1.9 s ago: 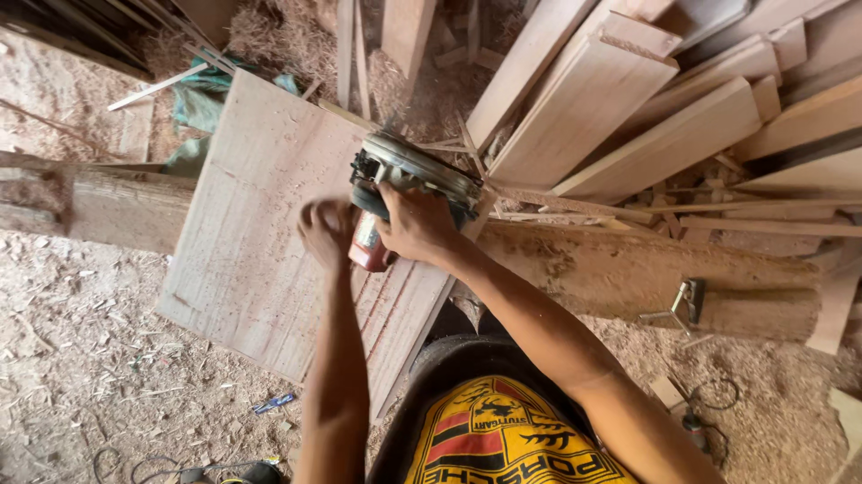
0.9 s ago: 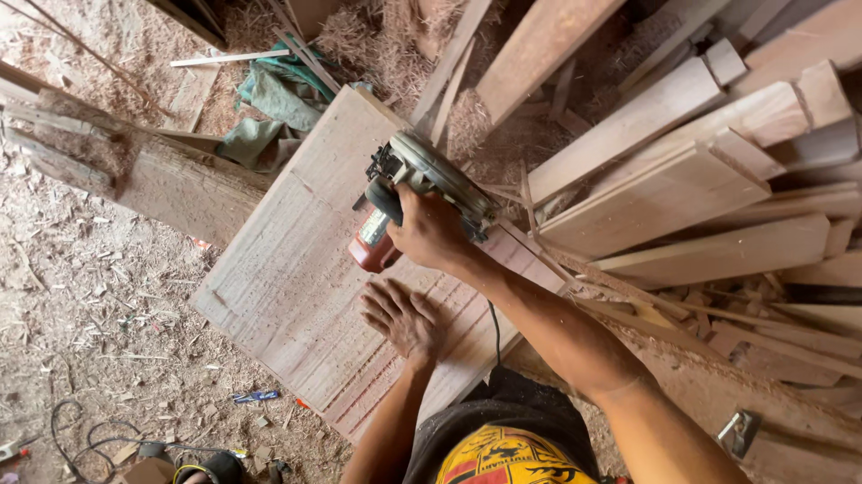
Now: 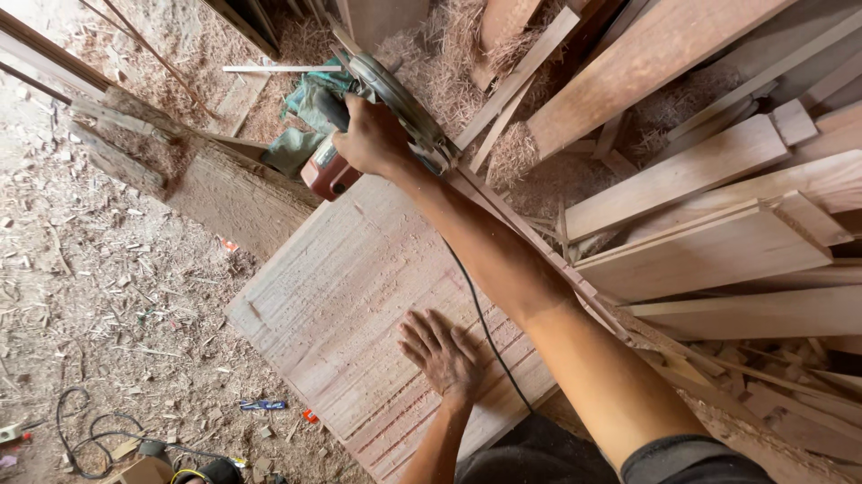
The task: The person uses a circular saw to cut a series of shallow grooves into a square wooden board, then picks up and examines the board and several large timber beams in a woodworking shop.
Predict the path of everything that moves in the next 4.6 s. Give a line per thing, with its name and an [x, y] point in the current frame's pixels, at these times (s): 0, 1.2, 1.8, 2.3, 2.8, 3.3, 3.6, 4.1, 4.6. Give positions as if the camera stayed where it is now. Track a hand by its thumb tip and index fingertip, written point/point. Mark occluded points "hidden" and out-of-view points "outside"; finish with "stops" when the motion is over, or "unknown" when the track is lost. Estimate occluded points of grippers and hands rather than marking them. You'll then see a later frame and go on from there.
red and silver circular saw: [366, 124] [735, 437] [722, 433] [741, 439] [727, 396] [705, 372] [682, 368] [692, 377] [672, 402]
square grooved wooden board: [411, 309] [386, 290] [410, 304] [429, 352] outside [287, 391] [220, 289] [329, 283] [343, 298]
left hand: [458, 328]/[424, 309] [559, 251]/[550, 238] [487, 392]/[488, 363] [467, 427]/[505, 391] outside [136, 368]/[80, 357] [46, 203]/[31, 224] [202, 197]/[192, 196] [250, 210]/[236, 209]
right hand: [345, 133]/[349, 111] [720, 471]/[727, 444] [722, 464]/[723, 434] [746, 462]/[745, 432] [730, 428]/[739, 376] [710, 393]/[718, 354] [683, 390]/[687, 354] [663, 402]/[668, 366] [667, 411]/[671, 371]

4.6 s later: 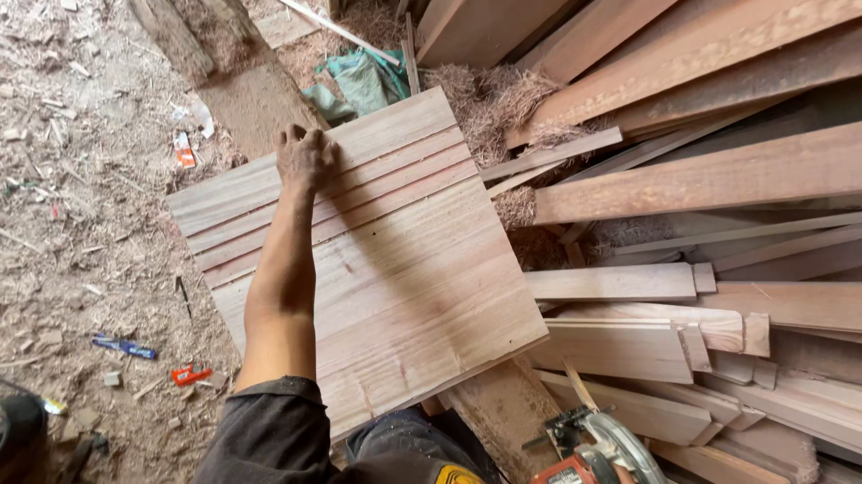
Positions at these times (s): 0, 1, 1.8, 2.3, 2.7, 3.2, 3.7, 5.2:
red and silver circular saw: [599, 454] [569, 406] [551, 387] [555, 379] [547, 345] [545, 308] [552, 306] [465, 111]
square grooved wooden board: [364, 262] [362, 273] [367, 277] [378, 279] [387, 269] [408, 272] [423, 267] [419, 273]
left hand: [336, 146]/[321, 138] [491, 323]/[460, 281] [519, 336]/[473, 283] [512, 330]/[475, 282] [507, 302]/[484, 282] [497, 262]/[472, 257] [433, 314]/[410, 290] [451, 304]/[424, 279]
right hand: [594, 460]/[605, 431] [567, 434]/[580, 411] [547, 412]/[548, 408] [548, 399]/[549, 395] [539, 363]/[541, 359] [526, 321]/[535, 308] [530, 321]/[539, 308] [445, 103]/[452, 100]

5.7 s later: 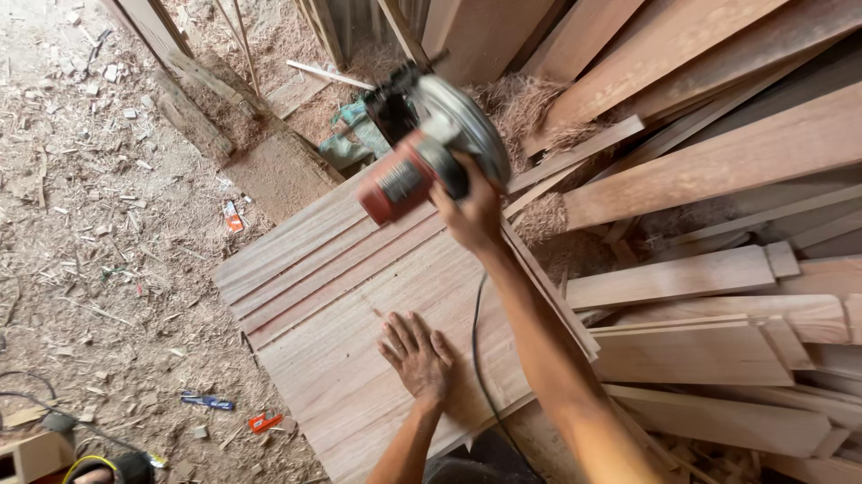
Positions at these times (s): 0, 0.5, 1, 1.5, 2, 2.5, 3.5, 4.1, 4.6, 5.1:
red and silver circular saw: [434, 151] [673, 471] outside outside outside outside [626, 439] [599, 383] [587, 374] [550, 314]
square grooved wooden board: [401, 323] [391, 300] [399, 313] [419, 290] [429, 314] [447, 327] [444, 331] [432, 314] [414, 320] [413, 325]
left hand: [436, 333]/[409, 311] [429, 323]/[403, 302] [300, 390]/[268, 413] [437, 405]/[454, 408] [397, 408]/[381, 405] [492, 391]/[483, 372] [572, 383]/[558, 347] [549, 331]/[532, 306] [480, 347]/[462, 316] [483, 352]/[469, 321]
right hand: [434, 185]/[437, 166] outside/[673, 473] outside outside outside outside [612, 472]/[619, 458] [587, 404]/[590, 395] [581, 398]/[587, 385] [552, 335]/[558, 324]

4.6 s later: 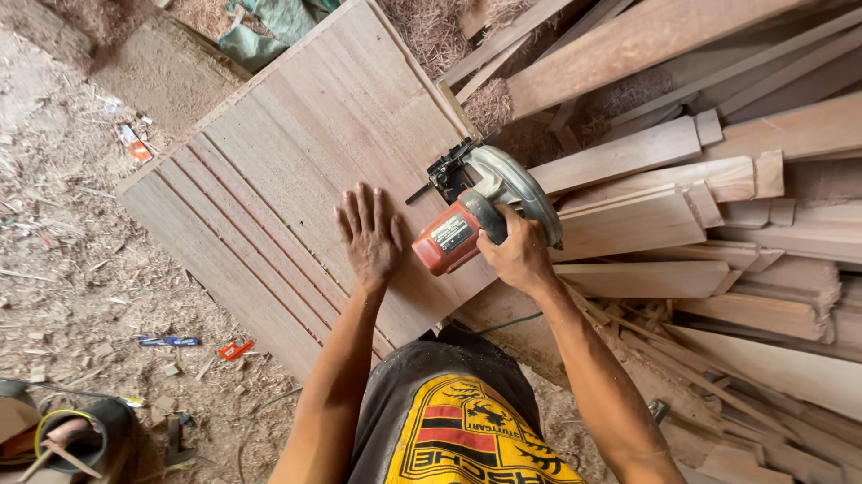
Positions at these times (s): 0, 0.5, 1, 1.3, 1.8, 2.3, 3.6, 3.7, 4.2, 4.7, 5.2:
red and silver circular saw: [485, 208] [445, 156] [394, 91] [361, 53] outside [458, 114] [599, 358] [599, 354] [595, 357] stops
square grooved wooden board: [323, 195] [324, 200] [321, 198] [322, 203] [329, 209] [333, 198] [330, 180] [327, 176] [322, 178] [328, 171] [329, 202]
left hand: [396, 216]/[375, 187] [401, 221]/[383, 193] [405, 217]/[385, 192] [406, 215]/[386, 190] [404, 216]/[386, 189] [388, 214]/[375, 186] [311, 313]/[291, 320] [312, 311]/[291, 317] [315, 304]/[301, 308] [313, 305]/[304, 308] [263, 334]/[267, 329]
right hand: [480, 230]/[487, 220] [448, 175]/[454, 165] [397, 107]/[406, 100] [365, 65]/[363, 55] outside [473, 147]/[479, 136] [597, 389]/[602, 373] [599, 392]/[604, 373] [600, 394]/[606, 376] [597, 399]/[604, 385] [603, 400]/[609, 379]

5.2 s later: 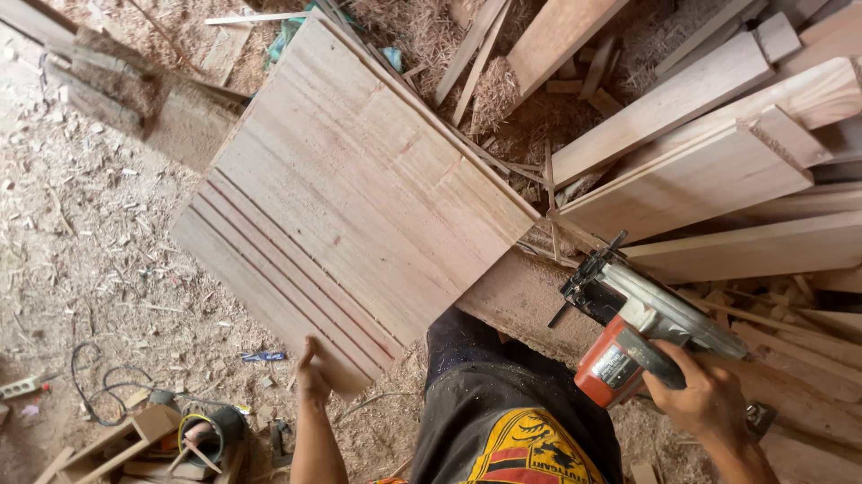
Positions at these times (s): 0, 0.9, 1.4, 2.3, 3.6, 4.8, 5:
red and silver circular saw: [633, 323] [650, 346] [618, 347] [546, 283] [479, 215] [394, 142] [358, 118]
square grooved wooden board: [347, 208] [348, 225] [351, 218] [354, 216] [355, 218] [367, 227] [367, 235]
left hand: [307, 340]/[316, 335] [356, 354]/[371, 357] [390, 351]/[402, 359] [501, 254]/[473, 220] [435, 185]/[415, 172] [392, 250]/[357, 234] [393, 250]/[357, 236]
right hand: [652, 365]/[655, 340] [654, 374]/[657, 339] [613, 382]/[620, 345] [539, 323]/[546, 307] [455, 243]/[463, 220] [348, 174]/[355, 143] [314, 143]/[319, 109]

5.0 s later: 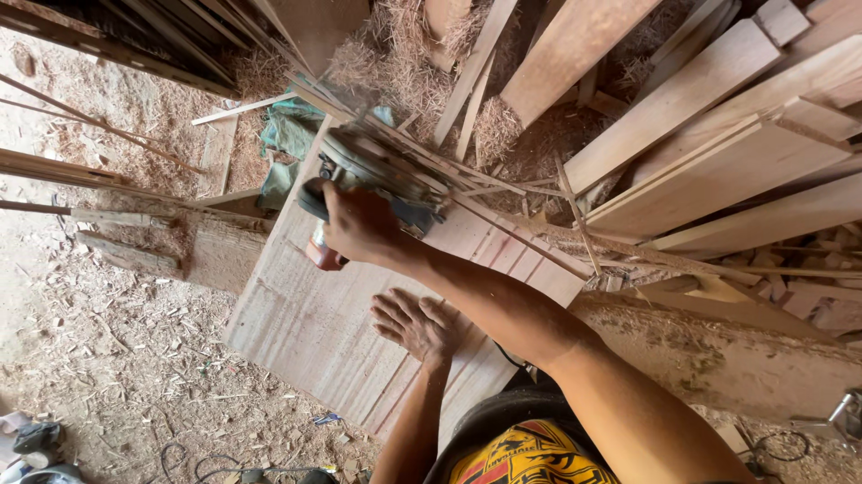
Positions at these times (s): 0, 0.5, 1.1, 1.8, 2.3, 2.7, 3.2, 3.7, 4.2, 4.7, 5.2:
red and silver circular saw: [364, 188] [296, 147] [455, 215] [778, 357] [780, 356] [711, 365] [638, 356] [628, 340] [616, 331] [601, 323] [534, 277]
square grooved wooden board: [397, 289] [398, 299] [387, 288] [368, 274] [394, 278] [399, 278] [422, 285] [418, 284] [418, 285] [416, 277] [424, 284]
left hand: [425, 298]/[388, 290] [424, 297]/[391, 290] [424, 291]/[395, 279] [381, 405]/[348, 444] [473, 361]/[492, 358] [452, 397]/[466, 399] [519, 331]/[498, 317] [563, 298]/[526, 271] [541, 283]/[520, 267] [465, 323]/[427, 311] [477, 332]/[432, 315]
right hand: [328, 222]/[326, 189] [253, 171]/[255, 148] [465, 251]/[458, 224] [781, 387]/[790, 353] [789, 394]/[790, 374] [709, 403]/[710, 372] [626, 399]/[630, 366] [618, 388]/[626, 370] [599, 376]/[606, 355] [587, 370]/[593, 353] [512, 317]/[515, 297]

